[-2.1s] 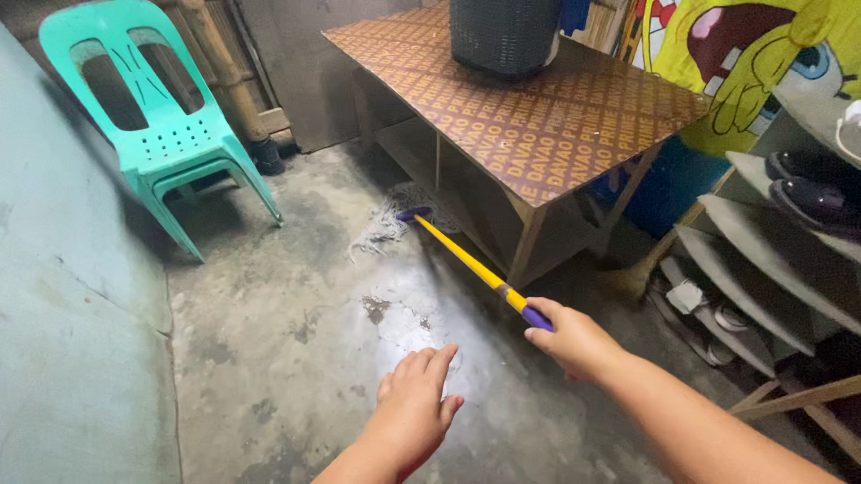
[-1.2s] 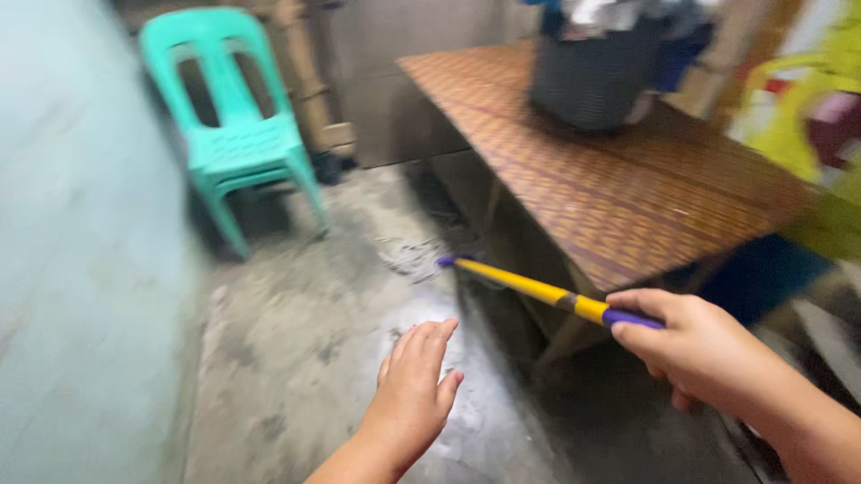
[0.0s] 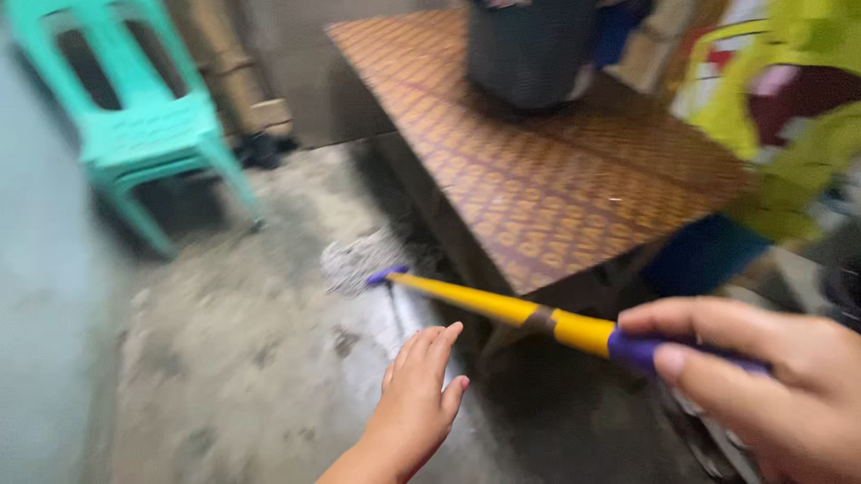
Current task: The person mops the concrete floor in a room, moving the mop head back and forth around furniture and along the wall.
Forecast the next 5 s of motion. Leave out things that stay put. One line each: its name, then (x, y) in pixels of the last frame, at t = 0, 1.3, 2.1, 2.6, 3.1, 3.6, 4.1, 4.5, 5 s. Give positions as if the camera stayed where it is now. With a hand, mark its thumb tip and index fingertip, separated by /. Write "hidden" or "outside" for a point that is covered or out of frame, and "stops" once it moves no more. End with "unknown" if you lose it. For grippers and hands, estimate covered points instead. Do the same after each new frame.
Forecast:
string mop with yellow and purple handle: (451, 293) (414, 328) (353, 229) (303, 391) (151, 483) (267, 456) (400, 435) outside outside
left hand: (461, 385)/(454, 329) (435, 413)/(424, 354) (303, 472)/(281, 406) (410, 421)/(411, 351) outside/(287, 465) (394, 483)/(389, 440) outside outside outside
right hand: (663, 367)/(654, 336) (656, 398)/(624, 346) (416, 285)/(424, 259) outside/(455, 466) outside outside outside outside outside

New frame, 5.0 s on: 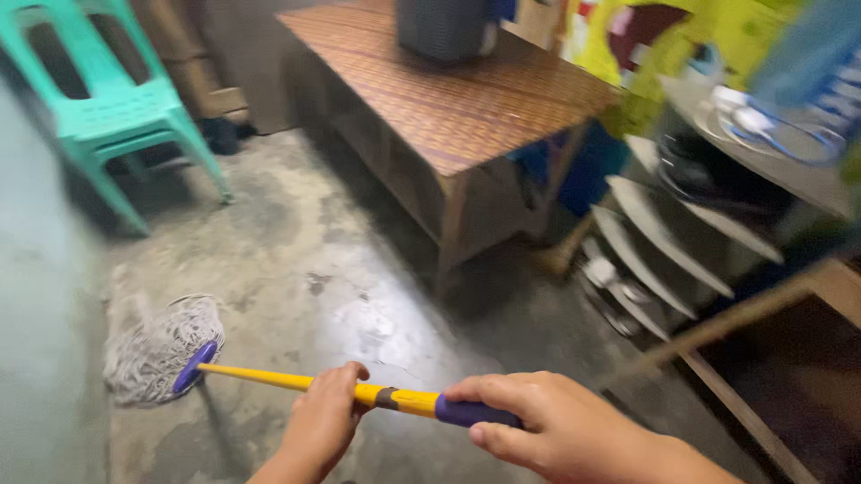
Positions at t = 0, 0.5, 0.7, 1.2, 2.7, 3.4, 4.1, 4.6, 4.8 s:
string mop with yellow and purple handle: (272, 378) (487, 364) (522, 392) outside outside outside (585, 395) outside outside
left hand: (365, 404)/(362, 375) (582, 411)/(563, 387) (596, 434)/(574, 400) outside outside outside outside outside outside
right hand: (476, 440)/(450, 400) outside/(813, 470) outside outside outside unknown

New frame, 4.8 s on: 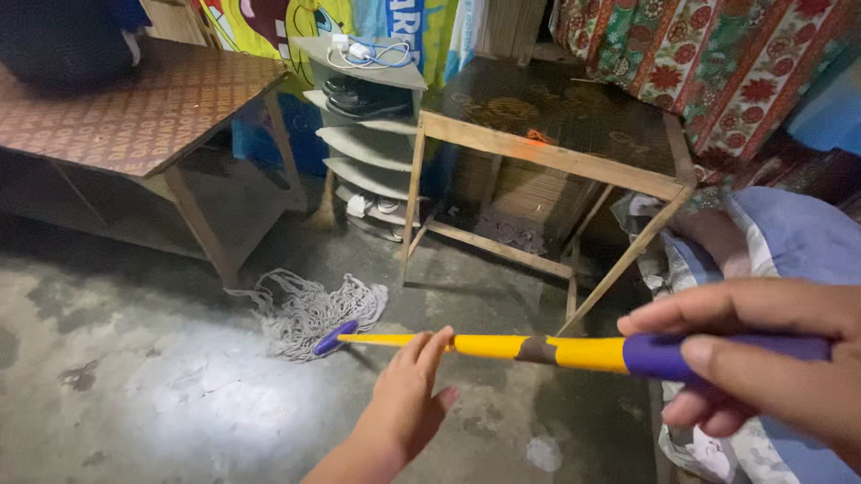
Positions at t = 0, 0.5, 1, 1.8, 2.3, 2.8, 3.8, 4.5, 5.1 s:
string mop with yellow and purple handle: (404, 340) (389, 284) (506, 332) outside outside (657, 434) outside outside outside
left hand: (452, 395)/(444, 330) (399, 442)/(381, 382) (539, 441)/(524, 366) (576, 450)/(549, 427) outside (664, 438)/(640, 416) outside outside outside
right hand: (701, 340)/(667, 314) (504, 329)/(492, 304) (668, 466)/(625, 417) outside outside outside outside outside outside

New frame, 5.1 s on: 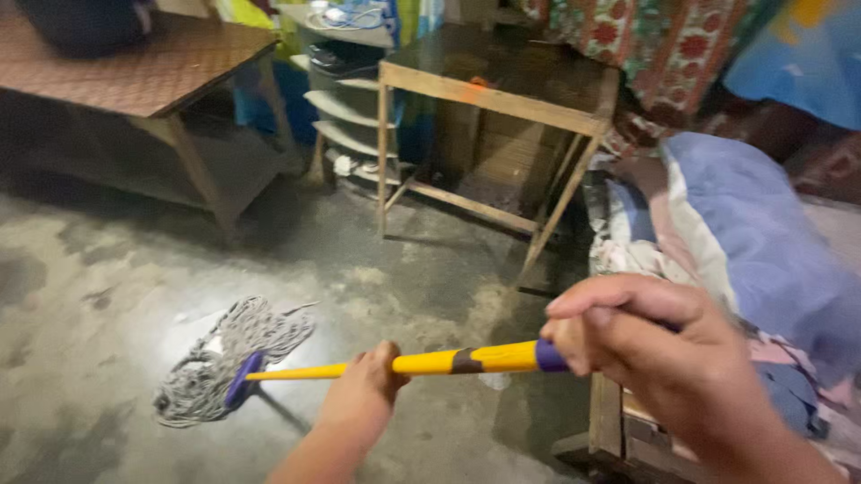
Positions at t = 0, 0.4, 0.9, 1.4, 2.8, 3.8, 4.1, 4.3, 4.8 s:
string mop with yellow and purple handle: (323, 371) (328, 392) (552, 310) (568, 248) (579, 230) (595, 272) (450, 366) (303, 440) (236, 442)
left hand: (404, 377)/(391, 366) (390, 404)/(377, 387) (584, 355)/(583, 342) (557, 357)/(541, 303) (576, 339)/(573, 277) (642, 295)/(620, 286) (501, 355)/(482, 341) (370, 413)/(358, 400) (351, 394)/(338, 382)
right hand: (603, 320)/(560, 316) (562, 347)/(531, 346) outside (641, 358)/(635, 350) (673, 276)/(657, 266) outside (832, 196)/(791, 236) (553, 346)/(512, 338) (487, 291)/(455, 293)

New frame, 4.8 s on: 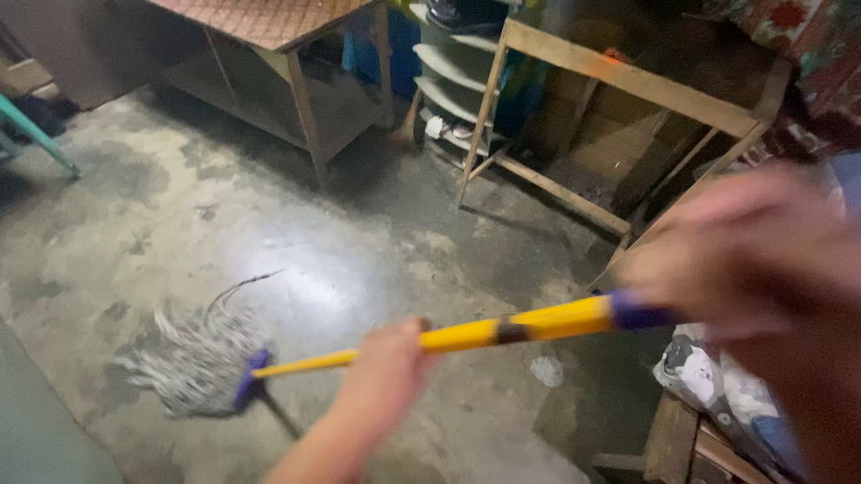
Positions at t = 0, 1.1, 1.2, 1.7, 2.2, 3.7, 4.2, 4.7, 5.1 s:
string mop with yellow and purple handle: (336, 359) (163, 232) (157, 230) (96, 212) outside outside outside outside outside
left hand: (435, 355)/(425, 339) (302, 335)/(266, 305) (300, 330)/(263, 301) (260, 296)/(228, 266) (169, 362)/(141, 325) (86, 381)/(69, 349) (108, 376)/(84, 342) (193, 282)/(150, 236) (167, 307)/(120, 267)
right hand: (675, 290)/(630, 281) (284, 201)/(261, 211) (275, 205)/(251, 214) (352, 30)/(314, 53) (101, 150)/(98, 166) outside (32, 242)/(24, 246) (132, 27)/(115, 25) (105, 163)/(90, 144)

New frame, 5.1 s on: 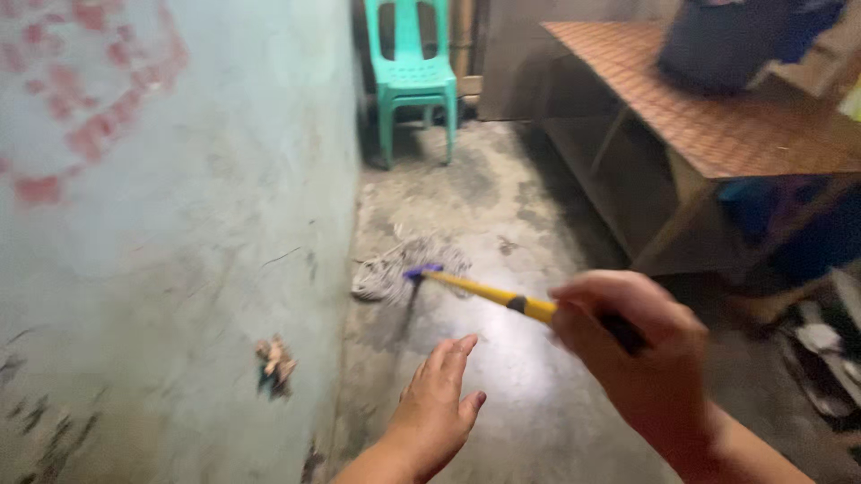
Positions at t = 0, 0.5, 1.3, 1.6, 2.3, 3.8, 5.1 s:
string mop with yellow and purple handle: (467, 285) (443, 277) (429, 279) (427, 269) (426, 319) (461, 311) (440, 297)
left hand: (481, 399)/(471, 339) (470, 407)/(459, 344) (433, 427)/(421, 367) (413, 445)/(400, 387) (440, 433)/(430, 370) (456, 430)/(442, 369) (445, 432)/(431, 373)
right hand: (569, 317)/(569, 295) (502, 354)/(491, 341) (509, 312)/(495, 301) (474, 345)/(470, 341) (643, 342)/(608, 346) (647, 279)/(639, 257) (526, 338)/(522, 317)

